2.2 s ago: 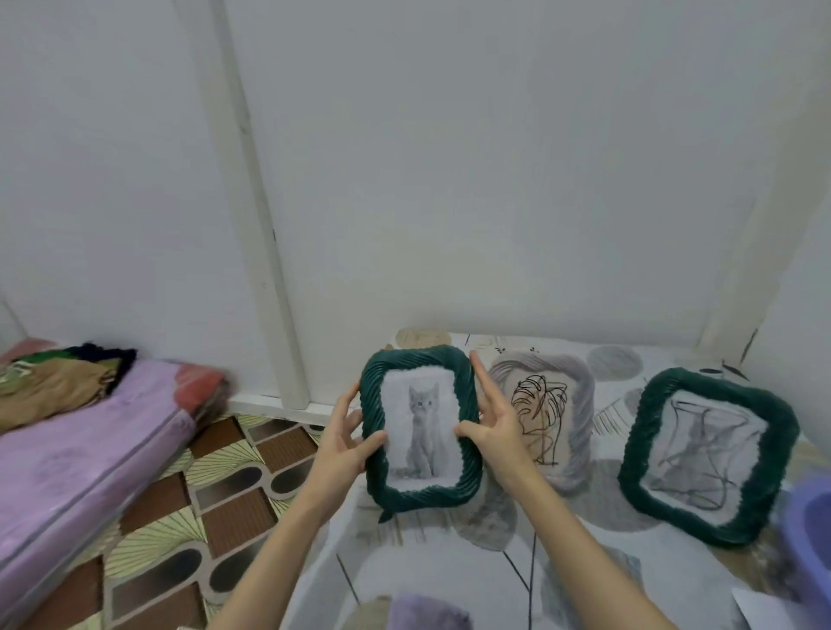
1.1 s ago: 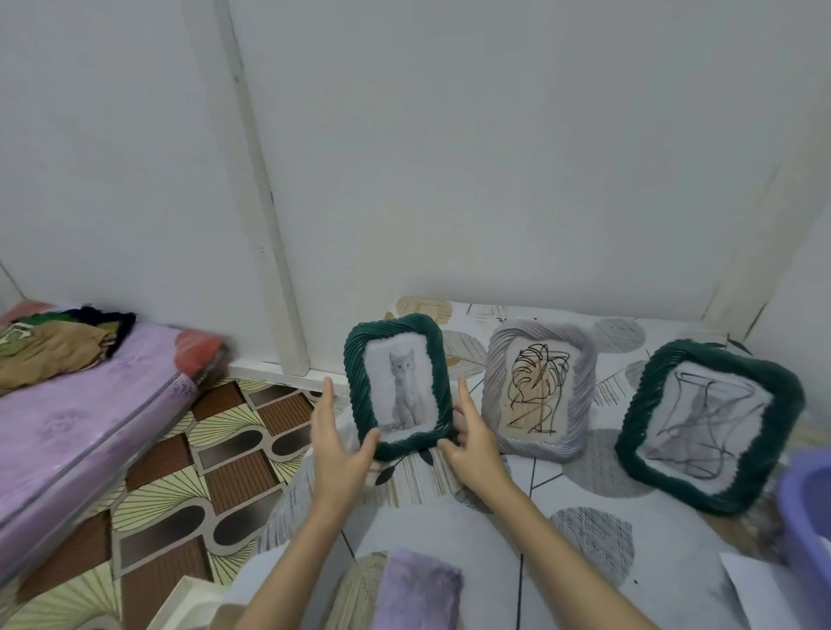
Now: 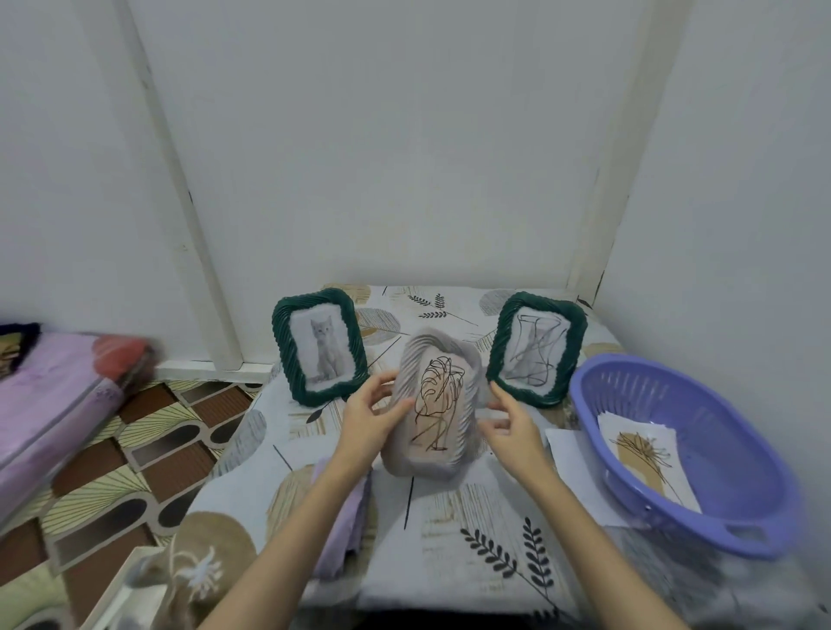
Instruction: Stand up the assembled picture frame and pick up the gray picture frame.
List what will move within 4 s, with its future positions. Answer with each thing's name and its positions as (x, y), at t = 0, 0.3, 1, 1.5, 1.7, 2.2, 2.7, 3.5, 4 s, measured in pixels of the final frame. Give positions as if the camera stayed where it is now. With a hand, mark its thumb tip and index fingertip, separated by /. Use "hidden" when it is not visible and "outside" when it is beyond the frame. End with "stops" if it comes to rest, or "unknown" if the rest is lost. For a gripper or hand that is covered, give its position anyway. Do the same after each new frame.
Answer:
gray picture frame: (434, 405) (494, 424) (466, 495) (462, 491) (462, 490) (461, 501) stops
left hand: (413, 398)/(409, 375) (483, 445)/(482, 416) (432, 428)/(428, 393) (426, 413)/(424, 398) (426, 409)/(427, 406) (453, 473)/(414, 417) (445, 590)/(433, 495) (437, 568)/(431, 546) (453, 549)/(434, 524)
right hand: (477, 417)/(489, 376) (503, 377)/(515, 362) (501, 436)/(488, 409) (489, 419)/(487, 407) (486, 418)/(483, 410) (475, 453)/(485, 423) (490, 589)/(486, 519) (490, 571)/(492, 554) (483, 552)/(487, 540)

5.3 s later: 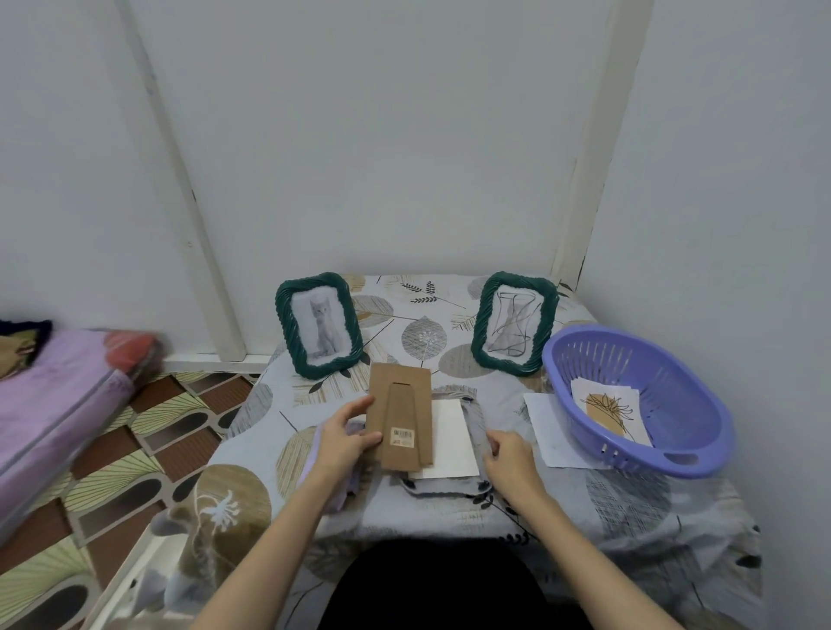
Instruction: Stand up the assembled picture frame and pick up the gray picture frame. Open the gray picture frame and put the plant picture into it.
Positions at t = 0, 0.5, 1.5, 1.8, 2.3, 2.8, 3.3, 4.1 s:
gray picture frame: (447, 444) (489, 445) (473, 445) stops
brown cardboard frame backing: (400, 416) (402, 443) (397, 445) stops
leaf drawing print: (447, 438) (487, 439) (473, 439) (470, 406) (520, 410) (566, 428) (560, 425) (560, 425)
left hand: (378, 437)/(373, 398) (376, 449)/(383, 444) (437, 451)/(430, 426) (457, 413)/(440, 376) (493, 417)/(489, 373) (551, 436)/(536, 395) (566, 391)/(551, 371) (571, 393)/(551, 363)
right hand: (494, 458)/(494, 453) (544, 456)/(530, 446) (499, 451)/(507, 454) (505, 414)/(508, 414) (595, 440)/(588, 422) (611, 434)/(600, 416) (629, 404)/(645, 405) (654, 399)/(665, 409)

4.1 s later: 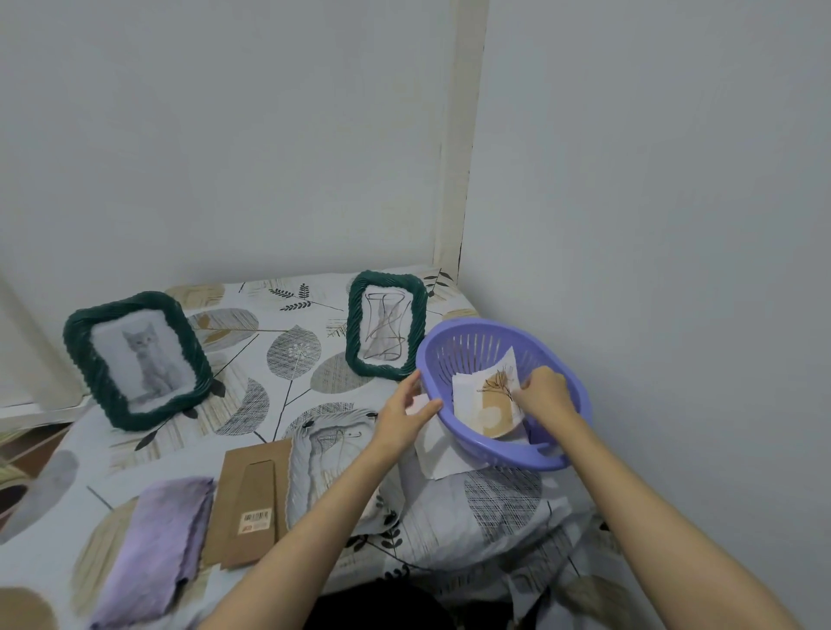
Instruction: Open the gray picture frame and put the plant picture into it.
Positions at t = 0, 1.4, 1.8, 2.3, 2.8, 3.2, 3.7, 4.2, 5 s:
gray picture frame: (343, 472) (343, 472) (343, 472) (346, 476) (366, 474) (337, 484) (330, 490) stops
brown cardboard frame backing: (251, 501) (251, 501) (251, 501) (258, 500) (264, 496) (234, 455) (316, 437) (332, 471) (334, 475)
plant picture with tan background: (490, 399) (347, 465) (345, 471) (347, 471) (365, 469) (334, 480) (331, 509) hidden hidden
left hand: (441, 399)/(421, 367) (321, 500)/(317, 460) (319, 514)/(315, 466) (274, 464)/(241, 441) (276, 482)/(235, 473) (244, 443)/(210, 436) (311, 436)/(296, 419) (319, 493)/(304, 448) (312, 515)/(305, 454)
right hand: (520, 389)/(528, 399) (373, 479)/(369, 446) (368, 499)/(367, 462) (389, 467)/(394, 438) (422, 472)/(421, 471) (397, 482)/(397, 489) (336, 448)/(337, 397) (354, 481)/(362, 431) (359, 497)/(365, 473)

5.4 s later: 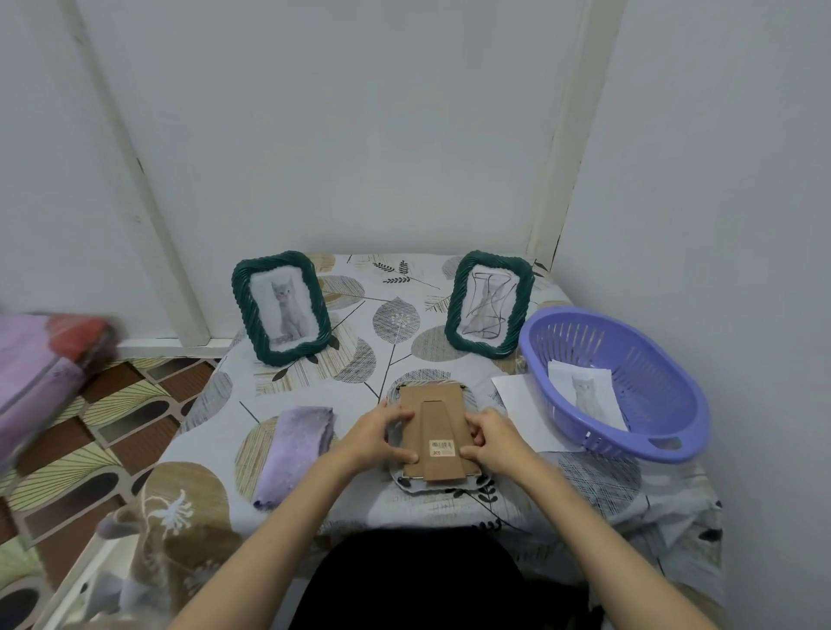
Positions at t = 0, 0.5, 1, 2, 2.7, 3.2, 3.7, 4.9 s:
gray picture frame: (438, 436) (439, 438) (439, 439) (439, 436) (435, 440) (436, 440) (435, 435) (414, 426)
left hand: (415, 456)/(411, 407) (408, 411)/(400, 392) (414, 400)/(404, 383) (417, 431)/(409, 425) (413, 488)/(411, 454) (411, 474)/(410, 456) (402, 416)/(397, 413) (402, 465)/(381, 444)
right hand: (460, 451)/(474, 441) (468, 416)/(465, 403) (456, 396)/(453, 378) (473, 427)/(466, 420) (472, 478)/(468, 458) (471, 476)/(471, 466) (467, 440)/(461, 424) (434, 466)/(456, 429)

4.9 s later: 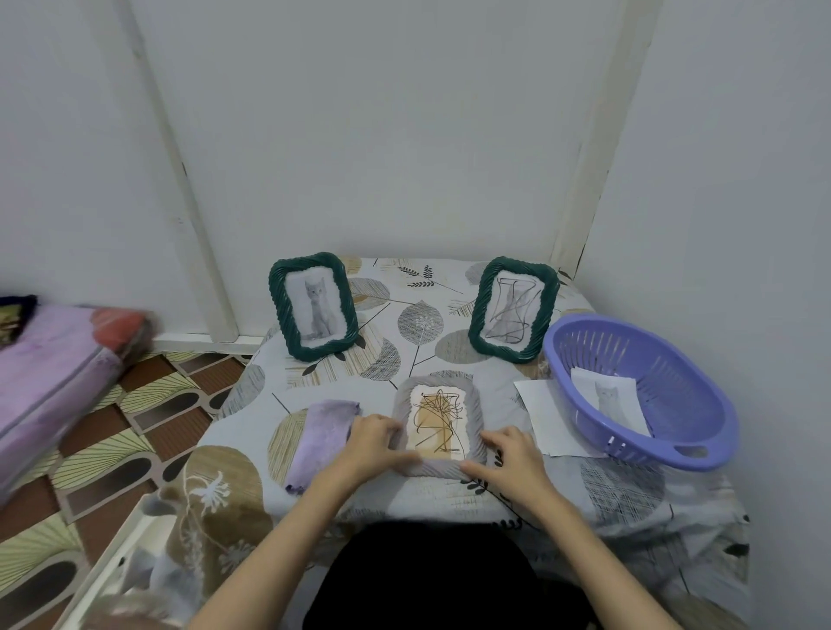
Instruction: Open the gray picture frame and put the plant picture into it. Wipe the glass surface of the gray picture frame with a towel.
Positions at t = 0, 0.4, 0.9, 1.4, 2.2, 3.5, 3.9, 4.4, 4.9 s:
plant picture with tan background: (438, 422) (437, 421) (417, 424) (431, 419) (431, 413) (434, 419) stops
lavender towel: (321, 443) (331, 444) (445, 431) (461, 409) (440, 426) (460, 424) (460, 397) (475, 400) (462, 444)
left hand: (426, 459)/(405, 439) (325, 421)/(307, 400) (397, 387)/(388, 380) (404, 417)/(404, 390) (403, 414)/(404, 388) (403, 415)/(403, 388) (403, 415)/(404, 386) (398, 414)/(402, 386) (404, 411)/(404, 391)
right hand: (457, 462)/(478, 429) (455, 454)/(477, 420) (453, 412)/(449, 376) (451, 426)/(441, 407) (442, 443)/(418, 433) (464, 438)/(440, 435) (436, 394)/(427, 391) (458, 398)/(445, 392) (477, 469)/(441, 446)

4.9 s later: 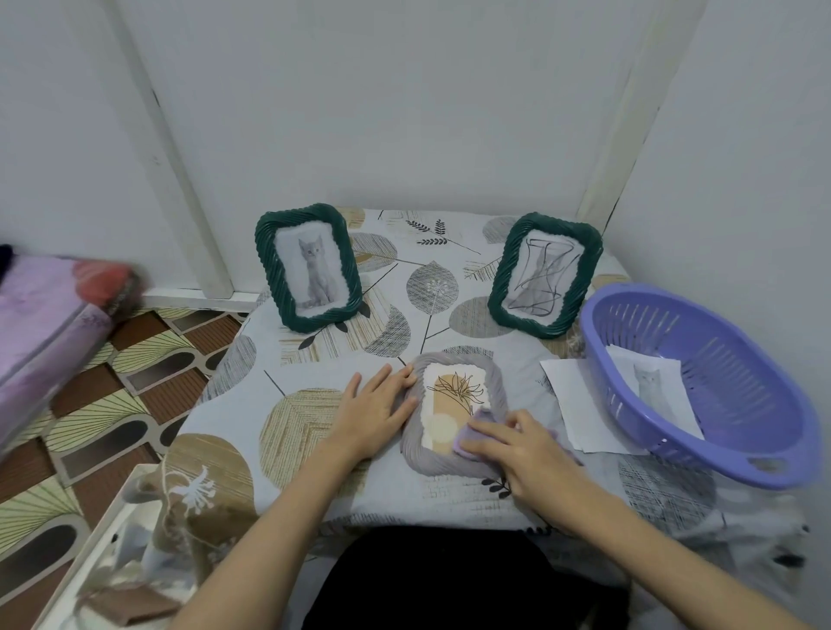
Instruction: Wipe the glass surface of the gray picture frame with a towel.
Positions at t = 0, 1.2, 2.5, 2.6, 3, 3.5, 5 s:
gray picture frame: (454, 410) (455, 411) (457, 400) (459, 390) (456, 359) (462, 375) (451, 328)
plant picture with tan background: (454, 408) (455, 408) (457, 395) (458, 386) (456, 359) (462, 371) (451, 327)
lavender towel: (483, 436) (479, 441) (320, 431) stops
left hand: (417, 397)/(416, 371) (404, 386)/(415, 375) (428, 393)/(385, 357) (427, 391)/(401, 351) (422, 357)/(405, 305) (423, 377)/(408, 311) (413, 340)/(401, 288)
right hand: (499, 465)/(460, 441) (485, 447)/(446, 436) (492, 394)/(504, 368) (494, 384)/(511, 352) (485, 360)/(512, 308) (496, 365)/(517, 321) (475, 344)/(507, 275)

